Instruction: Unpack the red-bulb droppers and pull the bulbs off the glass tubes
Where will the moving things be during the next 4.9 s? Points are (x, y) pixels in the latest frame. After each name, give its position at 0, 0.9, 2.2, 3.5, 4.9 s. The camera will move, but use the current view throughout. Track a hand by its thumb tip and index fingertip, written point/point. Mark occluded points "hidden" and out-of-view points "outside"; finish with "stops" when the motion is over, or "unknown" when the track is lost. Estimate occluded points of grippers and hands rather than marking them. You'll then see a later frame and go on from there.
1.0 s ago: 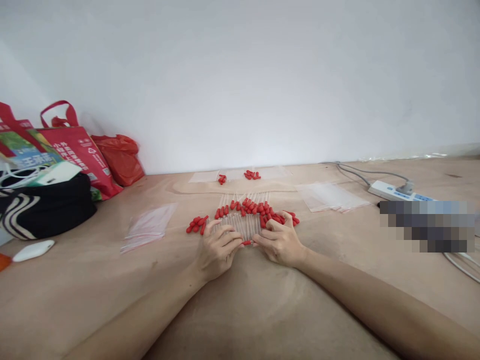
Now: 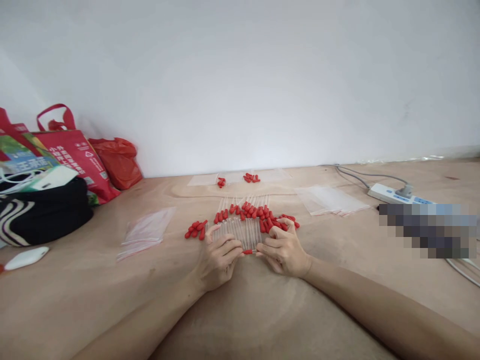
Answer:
red rubber bulb: (247, 252) (186, 217) hidden hidden hidden
glass dropper tube: (257, 252) (258, 226) hidden hidden hidden
red rubber bulb: (217, 219) (217, 219) (222, 216) (195, 222) hidden
glass dropper tube: hidden hidden (230, 208) (262, 222) hidden
left hand: (242, 251)/(244, 257) (186, 218)/(184, 216) (229, 216)/(227, 217) (196, 226)/(199, 217) (220, 212)/(213, 219)
right hand: (258, 252)/(258, 252) (261, 227)/(258, 228) (268, 229)/(266, 214) (273, 230)/(265, 223) (262, 226)/(262, 226)

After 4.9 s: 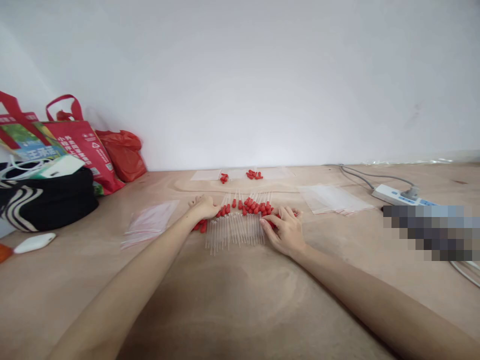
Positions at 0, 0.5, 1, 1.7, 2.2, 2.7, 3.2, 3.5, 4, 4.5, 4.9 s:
red rubber bulb: (220, 213) (244, 230) (247, 244) (196, 210) (190, 208) hidden hidden hidden hidden hidden hidden
glass dropper tube: hidden (255, 229) (256, 246) (267, 222) (257, 226) (251, 228) hidden hidden hidden hidden hidden
red rubber bulb: hidden (211, 208) (211, 208) (211, 208) (211, 208) (211, 208) (211, 206) (220, 199) (242, 234) (241, 240) (231, 234)
glass dropper tube: hidden (218, 199) (218, 199) (218, 199) (218, 199) (218, 199) (218, 197) (230, 194) (251, 233) (251, 241) (267, 228)
left hand: (222, 207)/(214, 213) (243, 229)/(242, 230) (248, 245)/(245, 246) (196, 216)/(200, 205) (193, 210)/(187, 207) (186, 206)/(188, 209) (213, 205)/(205, 206) (222, 202)/(220, 201) (244, 238)/(246, 230) (241, 242)/(242, 245) (231, 238)/(235, 241)
right hand: (263, 221)/(263, 222) (259, 238)/(257, 221) (258, 244)/(258, 244) (270, 226)/(263, 220) (257, 224)/(254, 224) (245, 240)/(249, 225) (271, 219)/(274, 231) (269, 221)/(268, 207) (256, 235)/(254, 234) (259, 243)/(259, 242) (273, 233)/(271, 234)

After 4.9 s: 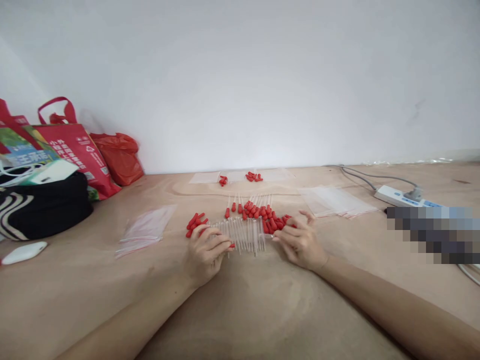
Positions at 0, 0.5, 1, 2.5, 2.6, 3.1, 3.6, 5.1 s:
red rubber bulb: (232, 245) (223, 228) (193, 211) hidden hidden hidden hidden hidden
glass dropper tube: (270, 236) (262, 223) (255, 231) hidden hidden hidden hidden hidden
red rubber bulb: hidden hidden hidden hidden hidden hidden (256, 216) (219, 227)
left hand: (232, 245)/(235, 248) (219, 234)/(227, 220) (197, 214)/(188, 214) (257, 206)/(251, 205) (261, 208)/(253, 207) (262, 209)/(255, 214) (262, 216)/(254, 219) (217, 231)/(223, 222)
right hand: (275, 239)/(273, 240) (269, 226)/(262, 222) (263, 233)/(257, 223) (252, 252)/(253, 229) (250, 250)/(253, 230) (255, 238)/(259, 229) (268, 226)/(268, 227) (278, 229)/(270, 222)

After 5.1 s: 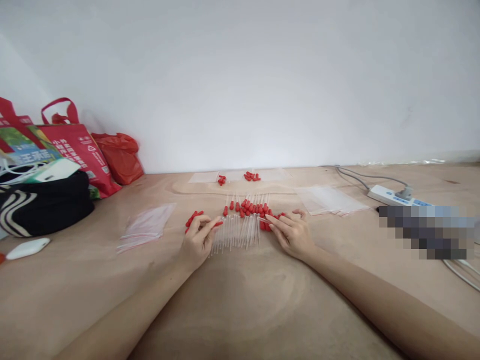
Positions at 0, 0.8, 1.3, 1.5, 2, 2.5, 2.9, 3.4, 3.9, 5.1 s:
red rubber bulb: (217, 224) (202, 223) hidden hidden hidden hidden hidden hidden hidden hidden
glass dropper tube: (266, 220) (243, 233) hidden hidden hidden hidden hidden hidden hidden hidden
red rubber bulb: (226, 211) (226, 211) (225, 210) (226, 206) (237, 240) (239, 245) (238, 244) (200, 207) (175, 219) hidden
glass dropper tube: (227, 200) (227, 200) (227, 200) (231, 198) (251, 238) (249, 245) (249, 244) (256, 219) (239, 231) hidden
red rubber bulb: (232, 206) (232, 206) (232, 206) (232, 206) (232, 206) (232, 206) (232, 206) (232, 206) (232, 206) (234, 235)
glass dropper tube: hidden hidden hidden hidden (231, 196) (231, 196) (231, 196) (231, 196) (231, 196) (248, 238)
left hand: (215, 228)/(221, 219) (210, 224)/(205, 220) (232, 210)/(220, 215) (227, 206)/(219, 213) (235, 241)/(233, 240) (237, 243)/(237, 244) (231, 240)/(234, 244) (196, 214)/(200, 204) (187, 213)/(183, 221) (232, 239)/(231, 240)
right hand: (274, 226)/(266, 219) (234, 237)/(241, 232) (246, 231)/(250, 227) (259, 223)/(260, 224) (256, 244)/(252, 234) (253, 245)/(255, 245) (257, 243)/(259, 246) (262, 224)/(257, 220) (237, 233)/(244, 229) (251, 243)/(247, 227)

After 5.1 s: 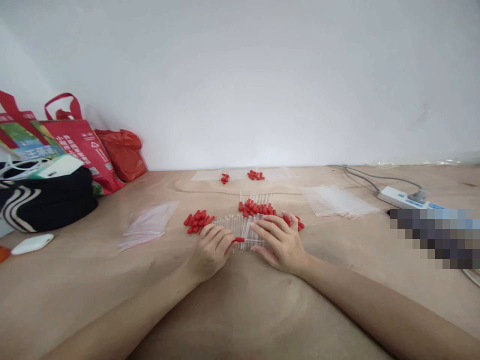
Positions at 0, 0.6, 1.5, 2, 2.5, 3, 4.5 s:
red rubber bulb: (239, 240) (239, 253) (177, 211) (170, 221) hidden hidden hidden
glass dropper tube: (253, 241) (250, 252) (258, 221) (246, 236) hidden hidden hidden
left hand: (235, 241)/(234, 242) (241, 252)/(241, 253) (180, 215)/(178, 209) (179, 213)/(180, 219) (200, 212)/(197, 211) (244, 207)/(236, 210) (237, 245)/(240, 247)
right hand: (255, 246)/(251, 228) (253, 252)/(254, 251) (262, 223)/(257, 221) (244, 245)/(250, 232) (248, 269)/(246, 233) (254, 248)/(248, 234) (256, 246)/(256, 246)

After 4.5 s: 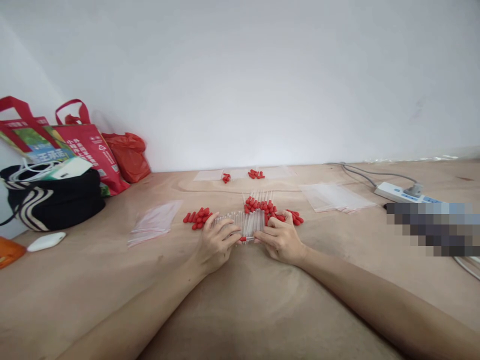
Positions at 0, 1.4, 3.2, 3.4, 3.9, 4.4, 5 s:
red rubber bulb: (242, 239) (182, 215) hidden hidden hidden hidden hidden
glass dropper tube: (251, 238) (238, 230) hidden hidden hidden hidden hidden
red rubber bulb: hidden hidden (234, 203) (224, 203) (238, 239) (239, 243) (225, 238)
glass dropper tube: hidden hidden (234, 193) (237, 202) (249, 236) (249, 242) (263, 237)
left hand: (238, 238)/(241, 240) (193, 213)/(191, 215) (235, 199)/(232, 202) (223, 206)/(220, 210) (232, 241)/(235, 239) (239, 244)/(238, 246) (223, 238)/(229, 240)
right hand: (257, 239)/(257, 239) (234, 231)/(240, 232) (265, 231)/(264, 231) (265, 230)/(262, 221) (254, 235)/(250, 232) (254, 242)/(255, 243) (264, 237)/(263, 237)

